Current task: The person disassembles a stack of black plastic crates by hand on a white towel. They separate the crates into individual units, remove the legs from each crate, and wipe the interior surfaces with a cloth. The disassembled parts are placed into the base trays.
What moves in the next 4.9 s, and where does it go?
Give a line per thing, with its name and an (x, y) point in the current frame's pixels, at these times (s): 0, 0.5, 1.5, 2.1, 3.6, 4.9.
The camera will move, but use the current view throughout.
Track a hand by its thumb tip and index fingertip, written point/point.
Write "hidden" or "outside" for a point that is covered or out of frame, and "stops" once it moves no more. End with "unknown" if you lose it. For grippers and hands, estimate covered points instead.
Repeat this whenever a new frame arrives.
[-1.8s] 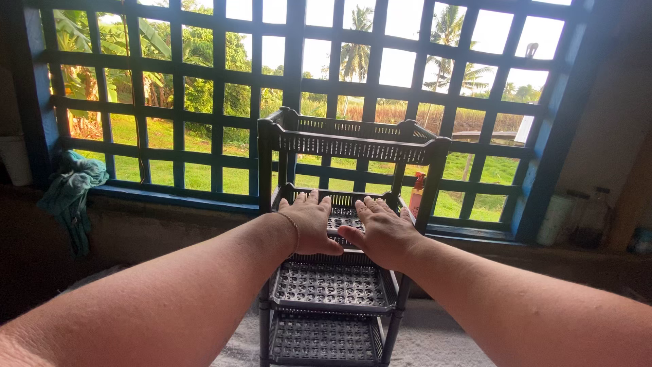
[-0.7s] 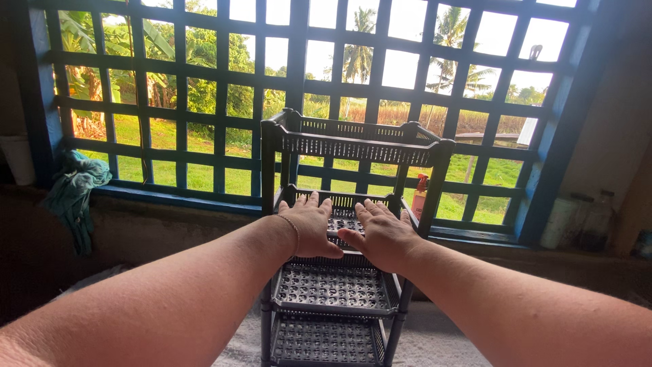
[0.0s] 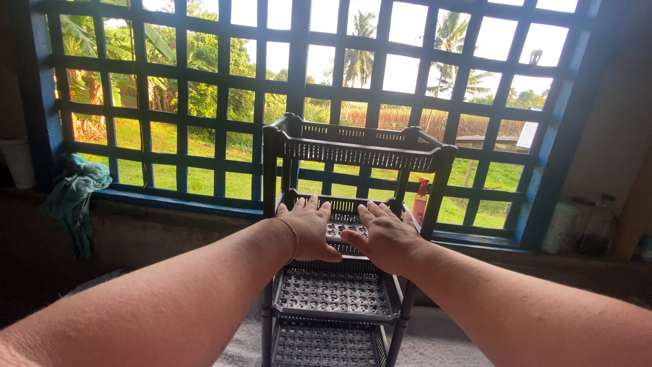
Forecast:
black plastic crate stack: (336, 286) (336, 286) (336, 286) (339, 276) (334, 300) (289, 327)
black perforated plastic tray: (359, 144) (359, 144) (359, 144) (362, 148) hidden (431, 280)
left hand: (340, 260)/(326, 203) (340, 262)/(327, 206) (343, 262)/(335, 216) (330, 234)/(331, 225) (281, 230)/(286, 231) (322, 253)/(310, 245)
right hand: (341, 236)/(363, 206) (342, 237)/(363, 209) (346, 251)/(363, 216) (365, 247)/(366, 224) (420, 259)/(416, 257) (407, 306)/(407, 310)

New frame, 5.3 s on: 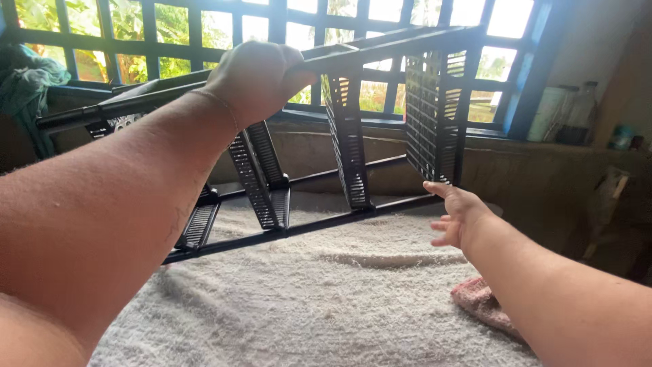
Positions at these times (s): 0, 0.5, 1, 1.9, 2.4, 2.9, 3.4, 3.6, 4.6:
black plastic crate stack: (260, 173) (248, 193) (247, 203) (247, 201) (242, 197) (241, 191) (229, 155) (225, 153) (230, 156)
black perforated plastic tray: (436, 112) (433, 181) (426, 199) (415, 202) (413, 196) (410, 200) (410, 205) (408, 201) (410, 206)
left hand: (315, 74)/(296, 73) (333, 107)/(318, 102) (341, 130)/(311, 130) (317, 114)/(288, 145) (313, 110)/(299, 84) (350, 157)/(337, 148) (350, 156)/(348, 135) (353, 159)/(347, 132) (347, 148)/(347, 131)
right hand: (426, 184)/(453, 197) (432, 169)/(427, 168) (448, 160)/(434, 166) (428, 174)/(413, 182) (478, 127)/(466, 124) (428, 131)/(427, 130) (429, 138)/(429, 142) (427, 141)/(425, 145) (422, 153)/(425, 139)

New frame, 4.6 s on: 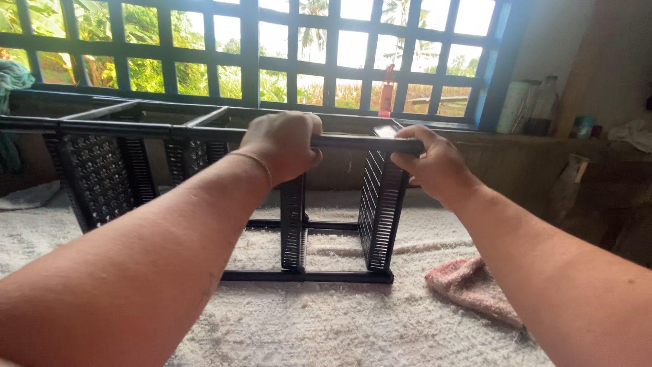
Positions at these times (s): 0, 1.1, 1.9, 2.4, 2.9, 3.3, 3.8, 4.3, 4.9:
black plastic crate stack: (199, 163) (188, 161) (213, 211) (189, 119) (175, 219) (173, 217) (170, 216) (157, 201) (175, 153)
black perforated plastic tray: (383, 206) (386, 207) (381, 207) (378, 148) (363, 219) (366, 224) (364, 227) (363, 223) (367, 169)
left hand: (318, 151)/(318, 134) (295, 151)/(302, 152) (310, 123)/(270, 144) (311, 157)/(266, 138) (250, 273)/(287, 266) (298, 260)/(257, 262) (287, 230)/(285, 211) (280, 190)/(273, 197) (280, 185)/(261, 181)
right hand: (393, 154)/(395, 140) (400, 154)/(396, 143) (406, 130)/(393, 136) (389, 171)/(381, 154) (368, 269)/(363, 260) (370, 217)/(388, 173) (346, 228)/(362, 210) (371, 190)/(365, 197) (376, 197)/(373, 185)

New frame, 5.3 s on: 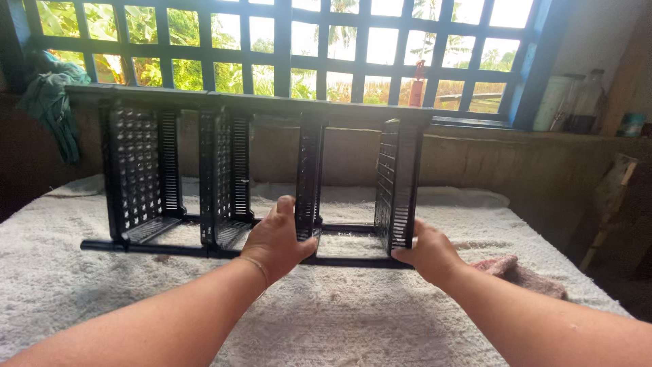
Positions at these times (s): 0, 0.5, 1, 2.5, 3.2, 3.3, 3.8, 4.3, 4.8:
black plastic crate stack: (224, 178) (212, 189) (211, 176) (218, 183) (210, 197) (210, 197) (207, 198) (210, 207) (213, 203)
black perforated plastic tray: (399, 186) (405, 198) (399, 202) (399, 182) (401, 220) stops
left hand: (315, 237)/(290, 205) (319, 178)/(292, 182) (330, 158)/(329, 130) (299, 245)/(286, 231) (337, 216)/(319, 202) (334, 222)/(319, 187) (307, 226)/(311, 201) (337, 229)/(333, 200) (338, 229)/(333, 204)
right hand: (392, 251)/(395, 233) (400, 194)/(450, 150) (410, 156)/(421, 138) (415, 230)/(406, 214) (413, 183)/(401, 198) (410, 190)/(400, 202) (422, 194)/(414, 203) (417, 193)/(407, 202) (421, 200)/(414, 209)

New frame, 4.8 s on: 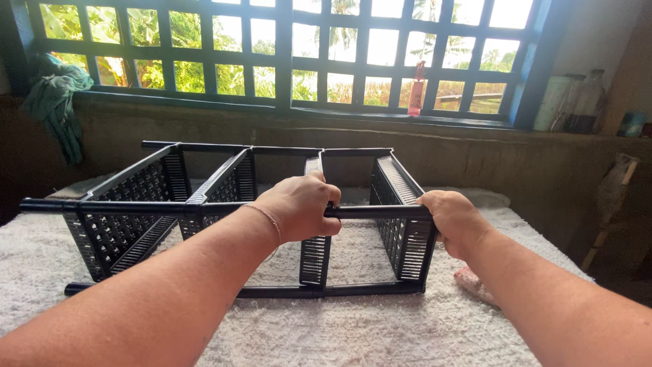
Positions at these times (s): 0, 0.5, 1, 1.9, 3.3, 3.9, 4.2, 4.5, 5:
black perforated plastic tray: (401, 221) (402, 222) (401, 210) (412, 232) (411, 222) (417, 167) (404, 184) stops
black plastic crate legs: hidden hidden hidden (357, 207) (381, 210) (396, 234) (383, 261) (383, 258) (370, 253)
left hand: (338, 228)/(333, 203) (338, 228)/(333, 205) (345, 226)/(335, 218) (327, 216)/(318, 190) (358, 217)/(351, 207) (367, 220)/(357, 203) (372, 234)/(353, 245) (396, 251)/(379, 246) (387, 240)/(380, 241)
right hand: (420, 200)/(413, 208) (423, 198)/(421, 203) (346, 227)/(351, 215) (365, 200)/(384, 197) (426, 189)/(416, 199) (395, 187)/(415, 184) (371, 223)/(384, 215) (406, 212)/(401, 202) (379, 220)/(384, 213)

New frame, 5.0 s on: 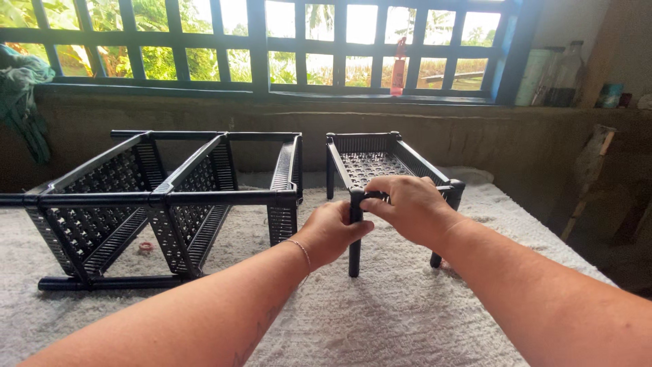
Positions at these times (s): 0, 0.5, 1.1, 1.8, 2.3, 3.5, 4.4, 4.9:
black perforated plastic tray: (385, 168) (391, 166) (396, 152) (416, 190) (401, 181) (373, 177) (372, 226) (372, 226)
black plastic crate legs: (354, 240) (348, 237) (341, 238) (352, 245) (359, 238) (333, 184) (368, 199) (381, 231)
left hand: (371, 226)/(365, 227) (380, 202)/(375, 218) (376, 214)/(376, 207) (399, 259)/(390, 250) (414, 244)/(388, 245) (345, 147)/(343, 149) (379, 162)/(380, 177) (346, 215)/(313, 196)
right hand: (361, 206)/(367, 199) (351, 187)/(375, 199) (360, 164)/(379, 169) (460, 143)/(439, 154) (414, 173)/(403, 191) (387, 215)/(395, 211) (369, 232)/(372, 223) (389, 255)/(389, 234)

